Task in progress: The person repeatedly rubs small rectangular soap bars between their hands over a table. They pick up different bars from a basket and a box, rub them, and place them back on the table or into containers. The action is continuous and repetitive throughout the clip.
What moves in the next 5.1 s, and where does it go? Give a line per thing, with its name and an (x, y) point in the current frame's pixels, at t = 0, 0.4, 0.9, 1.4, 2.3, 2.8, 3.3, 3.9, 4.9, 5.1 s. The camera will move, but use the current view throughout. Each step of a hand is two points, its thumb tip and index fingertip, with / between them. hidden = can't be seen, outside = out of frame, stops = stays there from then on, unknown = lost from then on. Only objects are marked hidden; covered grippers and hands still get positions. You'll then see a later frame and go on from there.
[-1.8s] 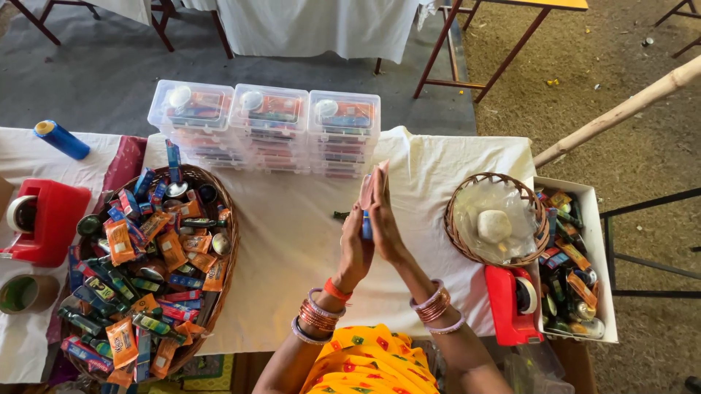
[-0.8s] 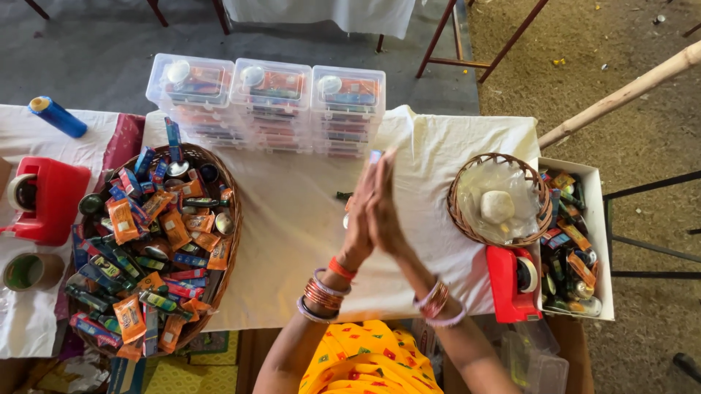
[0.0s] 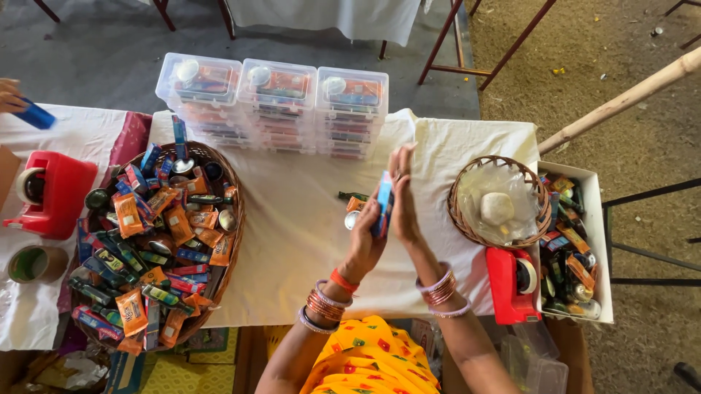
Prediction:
small blue and red carton: (382, 204) (377, 176) (363, 172) (358, 178) (377, 223) (380, 212) (380, 204) (383, 202) (349, 180) (349, 182)
pink wiping cloth: (394, 164) (383, 179) (370, 199) (360, 218) (383, 171) (381, 177) (382, 188) (386, 191) (360, 200) (362, 200)
left hand: (376, 202)/(385, 182) (377, 207)/(370, 174) (353, 182)/(359, 160) (346, 182)/(343, 160) (379, 198)/(385, 184) (379, 205)/(384, 195) (382, 207)/(384, 191) (383, 205)/(388, 193) (350, 180)/(357, 179) (354, 182)/(355, 173)
right hand: (409, 180)/(407, 148) (374, 211)/(386, 171) (368, 240)/(368, 197) (367, 247)/(372, 203) (383, 187)/(394, 153) (393, 179)/(385, 170) (402, 178)/(387, 175) (404, 177)/(387, 183) (367, 218)/(359, 198) (369, 212)/(366, 189)

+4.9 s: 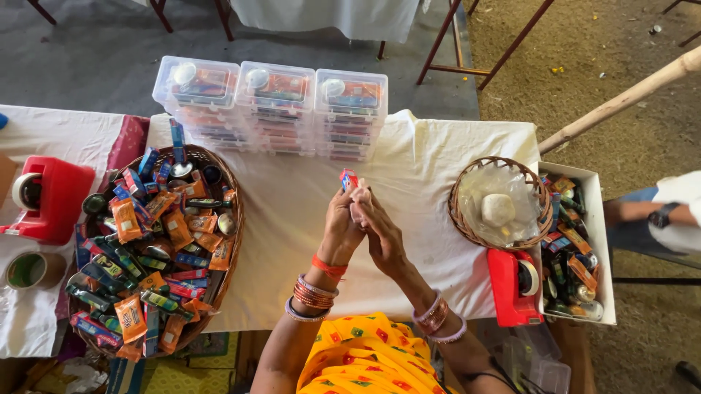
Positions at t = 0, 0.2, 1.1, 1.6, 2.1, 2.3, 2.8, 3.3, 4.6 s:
small blue and red carton: (349, 184) (349, 185) (364, 211) (342, 198) (341, 203) (358, 205) (375, 221) (360, 187) (372, 216)
pink wiping cloth: (360, 204) (363, 204) (365, 215) (358, 217) (374, 207) (389, 189) (374, 182) (368, 213) (376, 192)
left hand: (350, 183)/(357, 183) (354, 186)/(356, 177) (356, 202)/(362, 188) (340, 196)/(354, 195) (344, 194)/(326, 184) (350, 197)/(348, 179) (371, 215)/(367, 193) (355, 199)/(353, 181) (371, 211)/(366, 188)
right hand: (368, 222)/(360, 202) (370, 215)/(366, 193) (372, 192)/(377, 164) (360, 243)/(381, 191) (380, 207)/(377, 188) (392, 198)/(384, 188) (380, 208)/(374, 182) (367, 228)/(364, 198) (384, 205)/(383, 181)

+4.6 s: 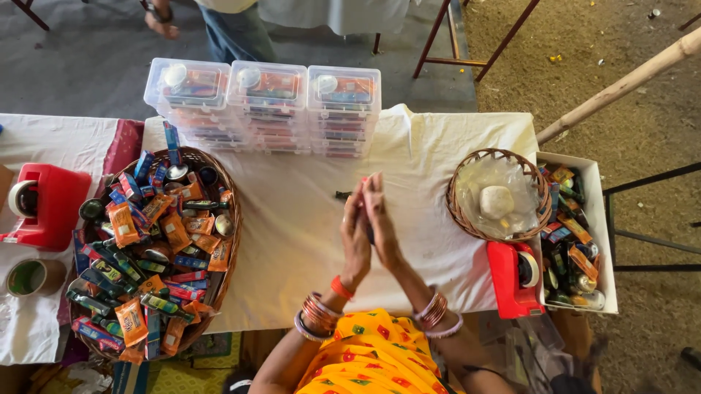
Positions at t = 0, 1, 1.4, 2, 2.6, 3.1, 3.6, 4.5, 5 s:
small blue and red carton: (367, 213) (352, 202) (319, 215) (313, 231) stops
pink wiping cloth: (370, 188) (363, 216) (382, 260) (414, 255) (427, 266) (426, 228) (354, 235) (348, 222) (366, 209)
orange soap packet: (367, 204) (367, 204) (367, 204) (367, 204) (363, 204) (376, 216) (342, 227) hidden hidden
left hand: (365, 208)/(360, 185) (346, 212)/(352, 201) (324, 218)/(313, 212) (365, 210)/(363, 194) (375, 217)/(376, 211) (380, 203)/(377, 203) (341, 202)/(364, 197) (334, 215)/(359, 212) (359, 197)/(383, 198)
right hand: (378, 202)/(376, 177) (368, 224)/(362, 206) (391, 249)/(376, 245) (432, 245)/(416, 239) (445, 259)/(431, 251) (445, 221)/(433, 212) (355, 246)/(353, 219) (344, 242)/(347, 216) (359, 222)/(370, 200)

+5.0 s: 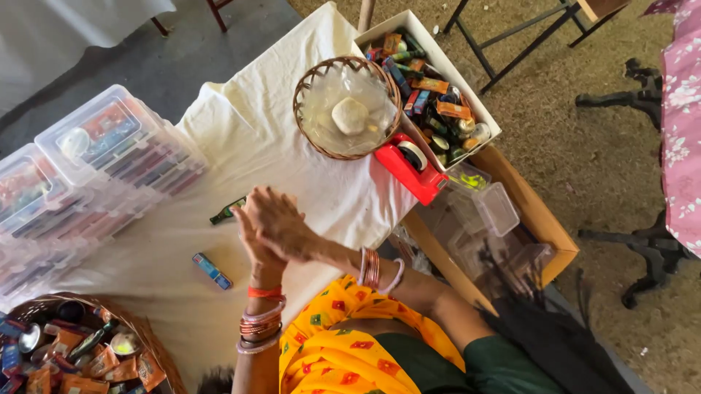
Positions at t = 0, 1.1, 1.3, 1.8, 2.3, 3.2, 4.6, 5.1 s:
pink wiping cloth: (253, 211) (291, 237) (291, 239) (296, 239) (298, 240) (301, 240) (310, 244) (312, 244)
orange soap packet: hidden (287, 262) (288, 265) (291, 265) (292, 264) (295, 265) (303, 265) (307, 265)
left hand: (233, 210)/(263, 188) (274, 227)/(285, 216) (275, 229)/(286, 218) (281, 226)/(293, 216) (283, 227)/(294, 219) (287, 229)/(301, 220) (296, 230)/(308, 223) (301, 230)/(312, 223)
right hand: (254, 229)/(253, 199) (461, 180)/(462, 171) (460, 181)/(461, 176) (460, 183)/(462, 181) (457, 182)/(459, 183) (460, 178)/(460, 181) (464, 199)/(463, 198) (459, 199)/(459, 197)

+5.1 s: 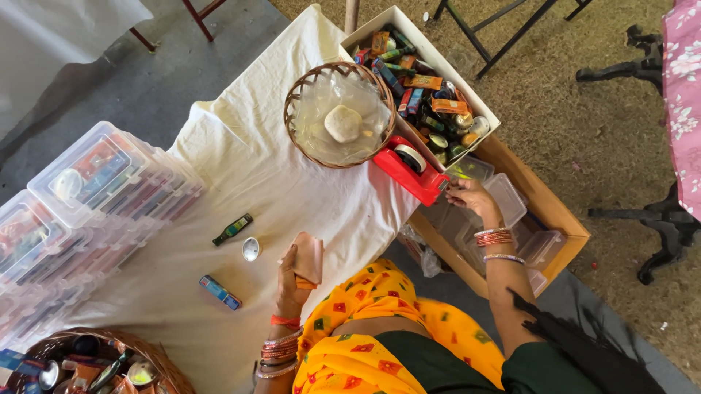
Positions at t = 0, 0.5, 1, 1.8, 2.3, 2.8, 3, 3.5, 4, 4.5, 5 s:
pink wiping cloth: (308, 258) (304, 257) (318, 245) (325, 231) (323, 232) (322, 231) (320, 237) (299, 257) (234, 263) hidden hidden
orange soap packet: (305, 282) (300, 282) (318, 269) (325, 255) (323, 255) (321, 254) (318, 261) (301, 281) hidden hidden hidden
left hand: (294, 246)/(305, 236) (290, 246)/(302, 237) (304, 234)/(313, 224) (310, 219)/(321, 212) (309, 219)/(318, 213) (308, 218)/(319, 213) (306, 225)/(315, 218) (268, 250)/(292, 235) (205, 281)/(230, 233) (190, 286)/(211, 237) (199, 276)/(211, 234)
right hand: (447, 188)/(447, 186) (475, 187)/(475, 184) (504, 127)/(505, 130) (494, 128)/(495, 132) (490, 132)/(492, 133) (499, 163)/(503, 165) (522, 170)/(523, 170) (301, 249)/(287, 228) (240, 275)/(221, 252) (231, 276)/(210, 254) (242, 285)/(215, 258)

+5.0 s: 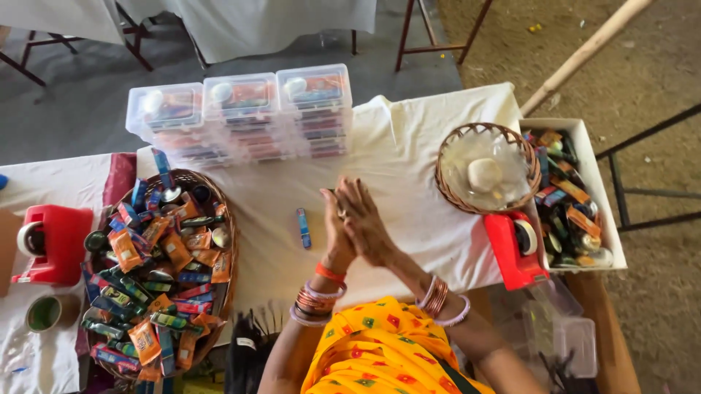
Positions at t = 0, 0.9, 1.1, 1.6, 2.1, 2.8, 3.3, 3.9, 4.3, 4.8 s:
pink wiping cloth: hidden hidden hidden hidden hidden hidden (372, 179) (360, 187) (347, 199) (344, 191)
orange soap packet: hidden (344, 185) (344, 184) (344, 181) hidden hidden (361, 202) (363, 219) (357, 199) (349, 175)
left hand: (320, 193)/(342, 175) (315, 180)/(342, 166) (314, 182)/(337, 168) (318, 175)/(339, 163) (322, 174)/(358, 165) (345, 177)/(359, 165) (350, 181)/(362, 160) (347, 183)/(359, 167) (350, 195)/(351, 183) (324, 180)/(346, 164)
right hand: (346, 219)/(341, 188) (350, 214)/(355, 187) (340, 215)/(337, 186) (343, 219)/(351, 188) (344, 200)/(341, 175) (355, 197)/(365, 176) (378, 170)/(368, 153) (381, 183)/(371, 161) (363, 201)/(357, 171) (354, 220)/(352, 184)

